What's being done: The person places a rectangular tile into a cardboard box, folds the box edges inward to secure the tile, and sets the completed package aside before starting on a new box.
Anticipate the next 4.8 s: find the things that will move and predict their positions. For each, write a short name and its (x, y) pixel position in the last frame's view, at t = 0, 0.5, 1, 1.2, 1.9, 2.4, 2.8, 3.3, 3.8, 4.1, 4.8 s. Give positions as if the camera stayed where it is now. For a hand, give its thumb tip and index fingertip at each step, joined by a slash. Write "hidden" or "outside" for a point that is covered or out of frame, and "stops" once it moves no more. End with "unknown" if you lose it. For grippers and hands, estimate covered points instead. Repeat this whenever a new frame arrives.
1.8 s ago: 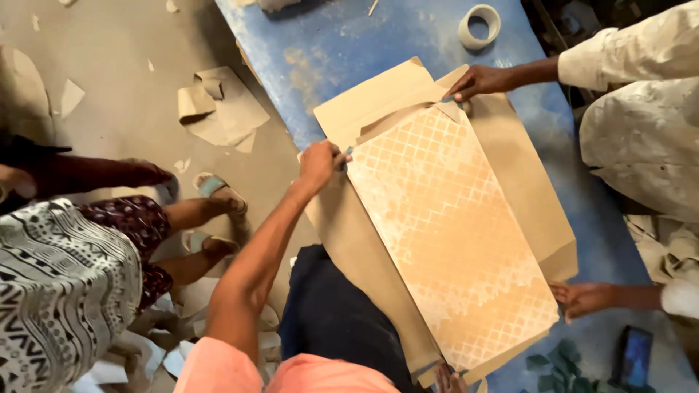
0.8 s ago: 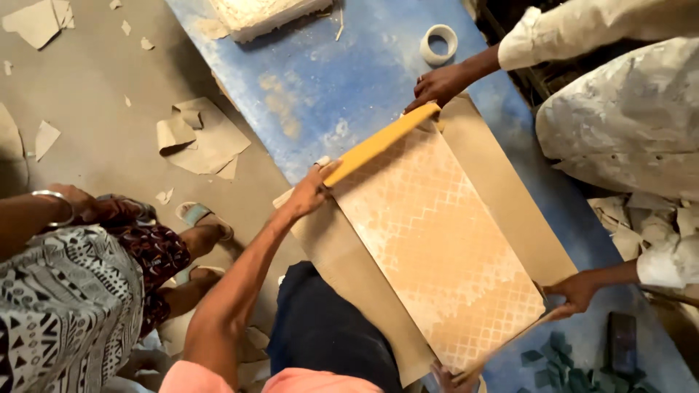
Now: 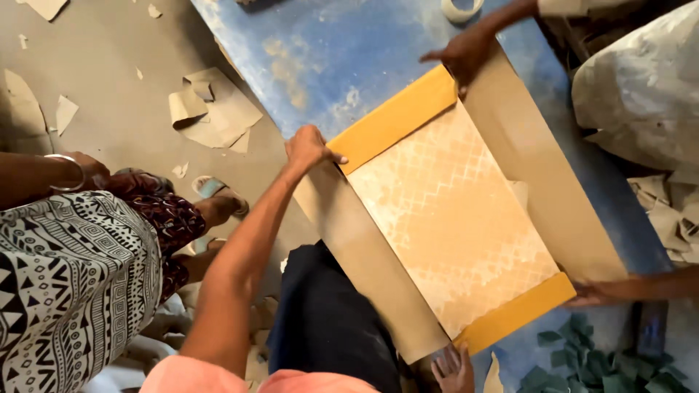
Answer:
yellow and brown cardboard box: (453, 213) (432, 223) (425, 232) (437, 227) (520, 248) (494, 206) (574, 190) hidden hidden hidden hidden
beige lattice-backed tile: (450, 218) (450, 218) (442, 238) (496, 245) (542, 275) (503, 205) (581, 186) hidden hidden hidden hidden
yellow and brown cardboard box: hidden hidden hidden hidden outside outside outside outside outside outside (552, 263)
left hand: (343, 161)/(317, 157) (337, 162)/(316, 164) (337, 141)/(326, 144) (357, 137)/(348, 120) (433, 276)/(463, 267) (385, 255)/(412, 224) (400, 327)/(412, 297) (407, 336)/(423, 318) (419, 334)/(417, 318) (428, 347)/(425, 331) (450, 308)/(424, 263)
right hand: (468, 345)/(451, 343) (454, 347)/(430, 343) (440, 360)/(434, 353) (454, 366)/(435, 347) outside outside outside outside outside outside (448, 352)/(448, 332)

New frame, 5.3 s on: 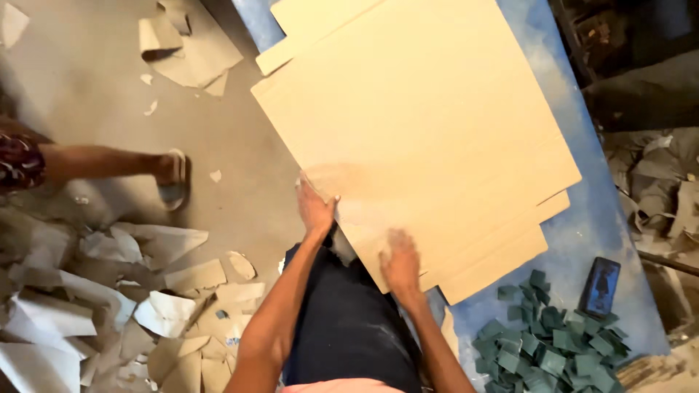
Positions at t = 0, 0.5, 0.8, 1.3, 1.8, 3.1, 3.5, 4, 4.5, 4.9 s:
yellow and brown cardboard box: (415, 136) (382, 139) (389, 137) (391, 150) (432, 130) stops
dark green corner protector: hidden hidden hidden hidden hidden (498, 381) (488, 388) (447, 351) (401, 319) (324, 94)
dark green corner protector: hidden hidden hidden hidden hidden (495, 386) (478, 381) (474, 385) (429, 344) (449, 279)
left hand: (338, 195)/(307, 172) (369, 167)/(327, 163) (373, 166)/(333, 166) (381, 169)/(345, 170) (370, 270)/(368, 243) outside outside (447, 357)/(439, 350) (402, 326)/(394, 313) (321, 110)/(311, 115)
right hand: (383, 249)/(394, 228) (410, 233)/(418, 217) (515, 168)/(542, 152) (423, 263)/(424, 242) (412, 340)/(414, 327) outside/(504, 382) (476, 390)/(470, 380) (480, 390)/(469, 377) (431, 348)/(424, 343) (444, 289)/(448, 290)

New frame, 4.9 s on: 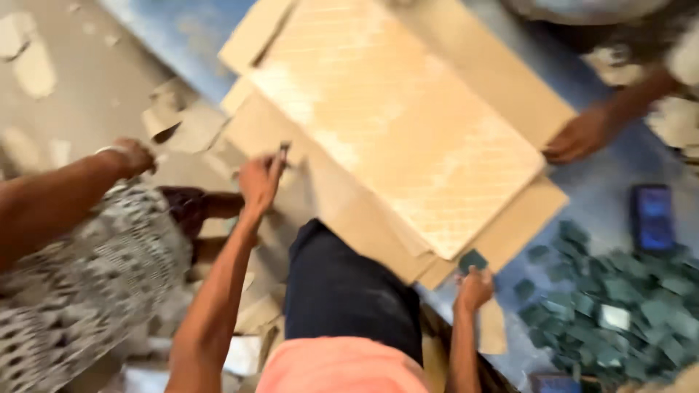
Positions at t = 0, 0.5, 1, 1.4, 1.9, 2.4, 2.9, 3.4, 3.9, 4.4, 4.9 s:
yellow and brown cardboard box: (393, 131) (393, 131) (393, 131) (393, 131) (393, 131) (393, 131) (393, 131) (376, 149) (374, 147) (374, 155) (369, 150)
dark green corner protector: (284, 150) (252, 104) (247, 101) (253, 117) (250, 120) (261, 144) (252, 121) (248, 124) hidden hidden hidden
dark green corner protector: (472, 262) (451, 270) (442, 275) (453, 275) (445, 280) (463, 285) (446, 275) (438, 275) (430, 282) (436, 281) hidden
left hand: (284, 164)/(281, 169) (254, 102)/(243, 110) (250, 99)/(245, 100) (249, 120)/(248, 122) (248, 112)/(250, 124) (252, 129)/(253, 148) (247, 110)/(246, 132) (242, 114)/(243, 135) (231, 115)/(232, 136) (210, 121)/(214, 123) (228, 125)/(221, 94)
right hand: (470, 273)/(475, 272) (453, 263)/(454, 266) (445, 269)/(444, 272) (459, 272)/(452, 271) (456, 274)/(453, 270) (467, 271)/(465, 271) (457, 268)/(453, 267) (445, 271)/(443, 265) (446, 275)/(442, 271) (446, 279)/(440, 277) (427, 267)/(462, 253)

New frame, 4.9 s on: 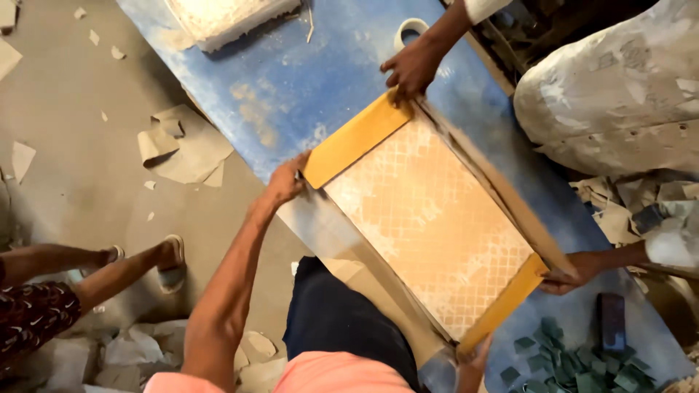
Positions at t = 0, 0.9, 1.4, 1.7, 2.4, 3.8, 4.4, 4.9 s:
yellow and brown cardboard box: (426, 227) (414, 219) (394, 225) (443, 215) hidden hidden hidden hidden
beige lattice-backed tile: (428, 224) (428, 224) (384, 221) (426, 207) hidden hidden hidden hidden
yellow and brown cardboard box: hidden hidden hidden outside outside (414, 225) (438, 203) (492, 265)
left hand: (307, 180)/(307, 150) (319, 162)/(304, 160) (295, 167)/(291, 160) (393, 298)/(410, 281) unknown
right hand: (456, 346)/(487, 338) (461, 324)/(448, 331) (438, 345)/(432, 335) (469, 338)/(452, 322) outside (377, 332)/(385, 312) (448, 370)/(443, 365) outside

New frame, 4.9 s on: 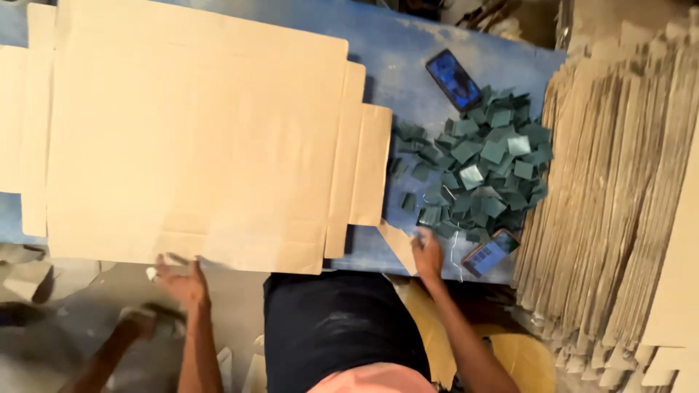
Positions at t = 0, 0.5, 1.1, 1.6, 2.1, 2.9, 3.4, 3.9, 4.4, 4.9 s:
dark green corner protector: (429, 215) (430, 232) (364, 254) (292, 263) (297, 273) (290, 272) (284, 272) (28, 207) (34, 199) (50, 207)
dark green corner protector: hidden hidden (420, 251) (388, 267) (383, 258) (376, 233) (346, 192) (353, 191) (353, 203) (364, 215)
left hand: (197, 257)/(156, 257) (395, 284)/(394, 254) (371, 256)/(369, 249) (304, 266)/(300, 261) (301, 273)/(296, 270) (316, 287)/(311, 280) (292, 275)/(286, 269) (35, 204)/(45, 218) (31, 196)/(37, 212) (44, 207)/(58, 215)
right hand: (413, 239)/(418, 231) (430, 241)/(435, 251) (425, 253)/(424, 257) (394, 268)/(395, 270) (387, 265)/(382, 256) (373, 232)/(372, 231) (348, 188)/(344, 197) (357, 185)/(357, 188) (351, 200)/(356, 203) (364, 212)/(364, 210)

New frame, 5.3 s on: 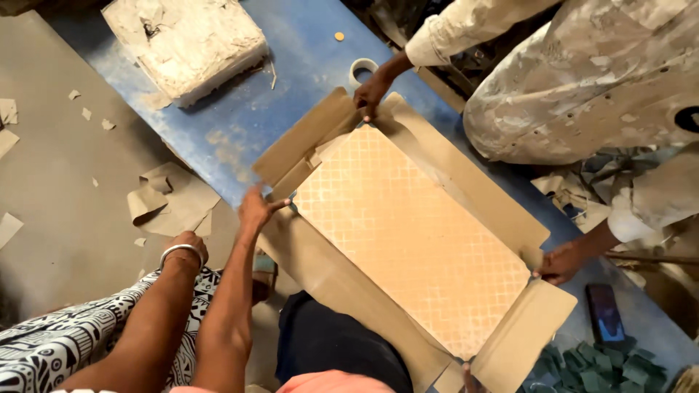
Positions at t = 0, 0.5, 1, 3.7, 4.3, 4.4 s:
yellow and brown cardboard box: (410, 240) (407, 245) (414, 244) (595, 302) (595, 302) hidden
left hand: (286, 200)/(256, 182) (298, 214)/(307, 189) (309, 202)/(286, 198) unknown
right hand: (465, 361)/(457, 355) (453, 350)/(482, 338) (465, 362)/(462, 354) outside outside outside

